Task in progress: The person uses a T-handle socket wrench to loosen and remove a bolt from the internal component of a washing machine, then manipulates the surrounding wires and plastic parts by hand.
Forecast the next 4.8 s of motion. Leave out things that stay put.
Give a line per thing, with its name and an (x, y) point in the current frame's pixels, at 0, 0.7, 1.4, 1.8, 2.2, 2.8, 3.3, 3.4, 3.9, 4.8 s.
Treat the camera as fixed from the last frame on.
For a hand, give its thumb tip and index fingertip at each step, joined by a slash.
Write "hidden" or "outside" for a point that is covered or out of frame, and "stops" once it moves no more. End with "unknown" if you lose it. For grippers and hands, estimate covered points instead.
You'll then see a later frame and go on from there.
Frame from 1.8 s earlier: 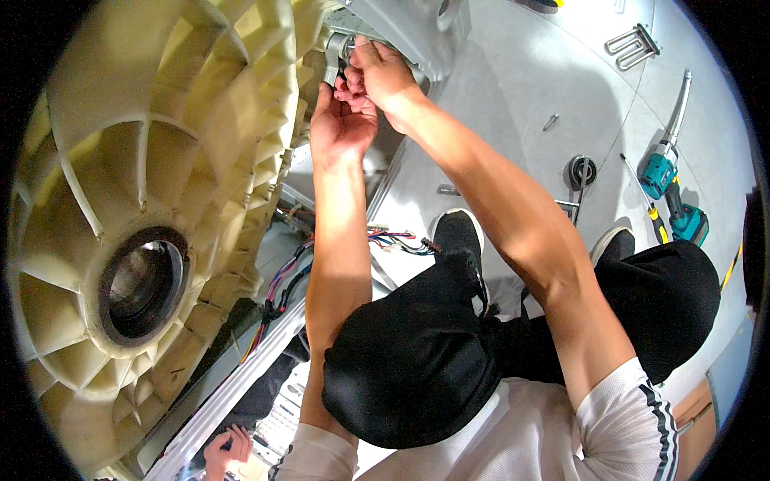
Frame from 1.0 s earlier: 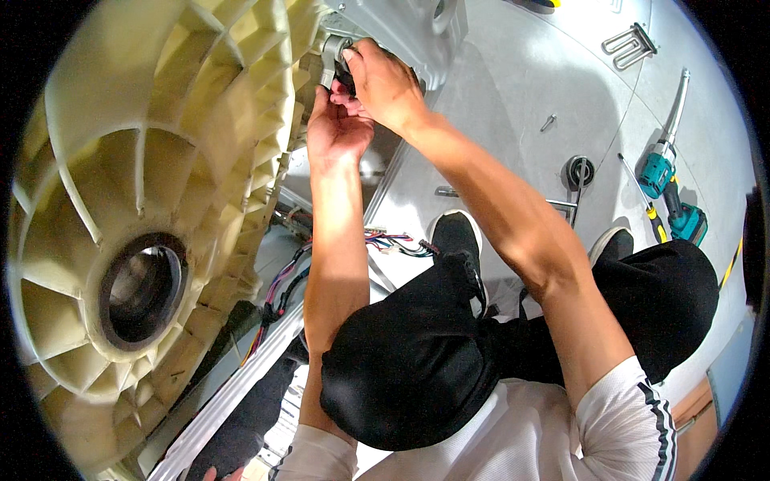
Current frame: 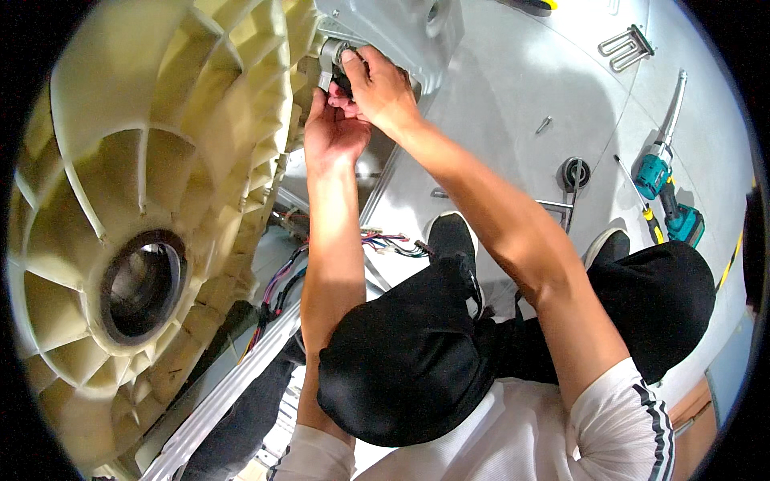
T-handle socket wrench: (547, 203) (547, 203) (547, 203) (547, 203) (547, 203) (547, 203) (505, 200) (506, 198) (558, 208) (460, 113)
left hand: (313, 92)/(330, 84) (315, 89)/(331, 85) (313, 92)/(330, 88) (318, 91)/(334, 84) (315, 92)/(331, 86) (309, 94)/(328, 90) (323, 125)/(347, 120) (354, 138)/(383, 139) (499, 197)/(513, 204) (424, 92)/(443, 83)
right hand: (344, 51)/(351, 71) (346, 48)/(349, 75) (349, 43)/(342, 75) (349, 44)/(351, 63) (352, 42)/(348, 69) (428, 141)/(451, 140) (569, 216)/(568, 212) (573, 219)/(574, 215) (628, 235)/(658, 249) (532, 167)/(525, 150)

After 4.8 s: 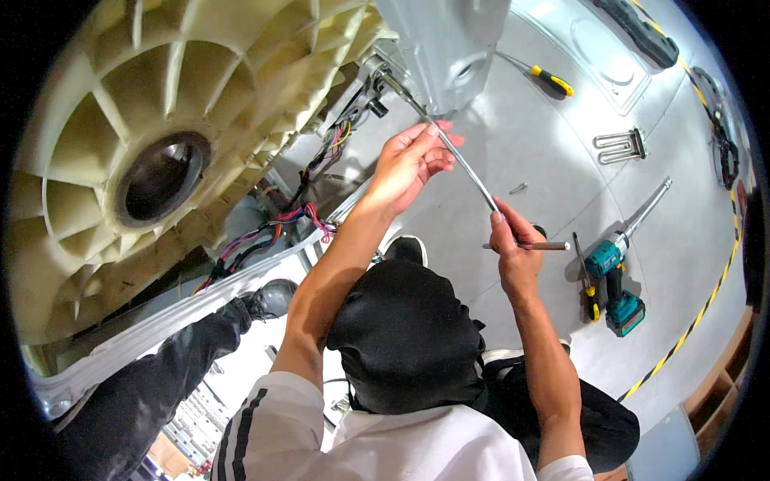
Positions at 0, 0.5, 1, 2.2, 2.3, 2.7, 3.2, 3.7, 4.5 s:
left hand: (431, 127)/(449, 126) (439, 134)/(451, 132) (441, 131)/(449, 137) (451, 138)/(454, 143) (449, 138)/(451, 144) (457, 132)/(442, 143) (452, 134)/(455, 139) (452, 133)/(456, 139) (442, 129)/(450, 134)
right hand: (495, 216)/(494, 201) (508, 207)/(492, 203) (507, 235)/(501, 228) (528, 233)/(511, 232) (535, 234)/(519, 232) (494, 196)/(508, 180) (474, 177)/(480, 174) (463, 173)/(468, 162) (467, 170)/(473, 163)

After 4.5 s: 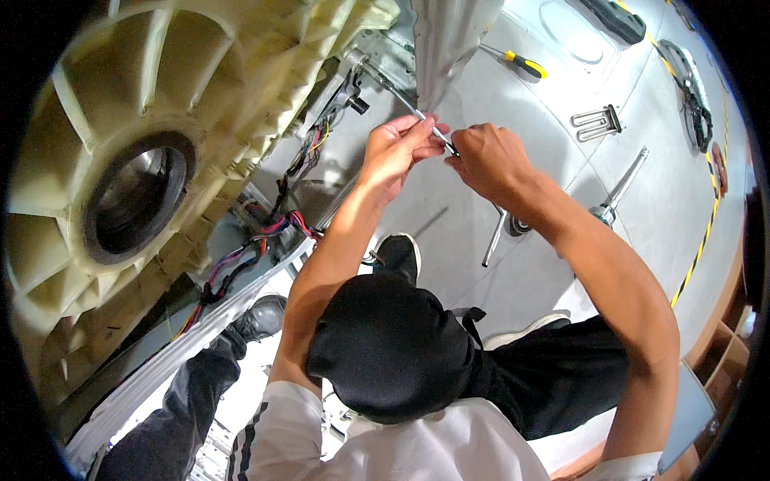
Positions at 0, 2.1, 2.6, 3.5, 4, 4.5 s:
T-handle socket wrench: (445, 141) (590, 223) (525, 203) (501, 218) (488, 224) (485, 222)
steel bolt: hidden (497, 171) (454, 193) (321, 165) (323, 174) hidden
left hand: (431, 119)/(439, 125) (495, 179)/(489, 168) (445, 201)/(438, 197) (315, 165)/(315, 151) (315, 170)/(320, 157) (314, 155)/(318, 155)
right hand: (459, 159)/(464, 153) (596, 242)/(598, 241) (535, 219)/(539, 214) (509, 228)/(513, 228) (498, 237)/(501, 234) (492, 230)/(494, 228)

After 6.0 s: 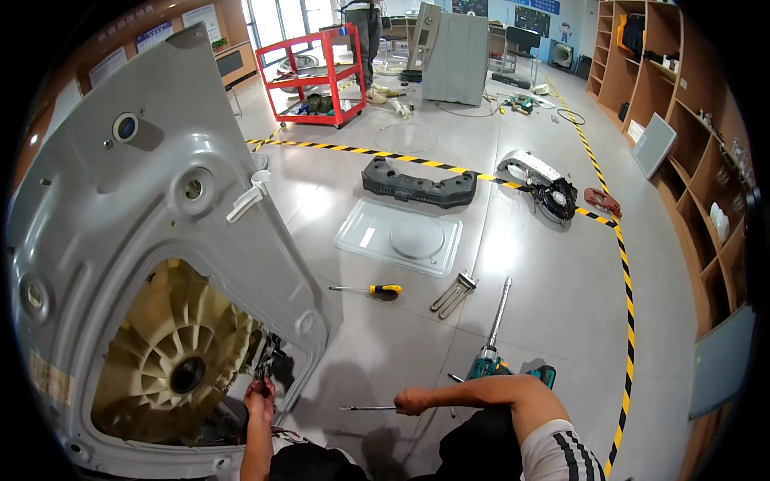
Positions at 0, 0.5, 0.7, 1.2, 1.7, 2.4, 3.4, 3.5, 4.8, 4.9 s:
steel bolt: hidden hidden hidden (268, 383) (265, 376) (263, 372) (266, 371) (266, 371) (264, 369) (260, 369)
right hand: (398, 411)/(403, 411) (403, 411)/(406, 408) (410, 407)/(414, 405) stops

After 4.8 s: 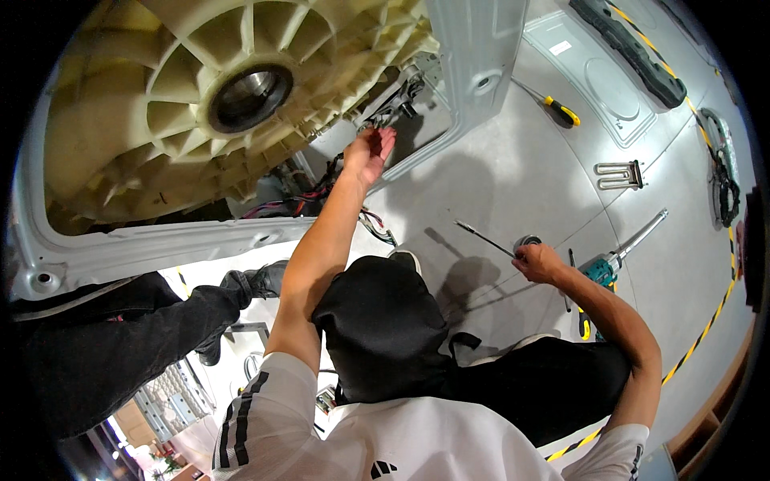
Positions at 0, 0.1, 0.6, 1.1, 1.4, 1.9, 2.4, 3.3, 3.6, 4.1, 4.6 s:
T-handle socket wrench: (510, 254) (511, 253) (511, 254) (514, 255) (512, 254) (513, 255) (512, 253) (500, 238) (492, 229) (431, 192) (412, 187)
left hand: (368, 127)/(379, 128) (368, 131)/(380, 128) (368, 129)/(374, 129) (371, 128)/(377, 129) (367, 127)/(374, 129) (367, 127)/(375, 130) (365, 129)/(374, 129) (376, 153)/(383, 150) (443, 212)/(456, 209) (407, 167)/(414, 178) (402, 177)/(417, 185)
right hand: (516, 262)/(520, 260) (517, 263)/(522, 261) (518, 264)/(522, 261) (518, 264)/(523, 262) (518, 263)/(523, 261) (519, 264)/(523, 261) (518, 262)/(522, 260) (506, 248)/(509, 249) (498, 242)/(501, 245) (434, 201)/(438, 210) (413, 195)/(411, 202)

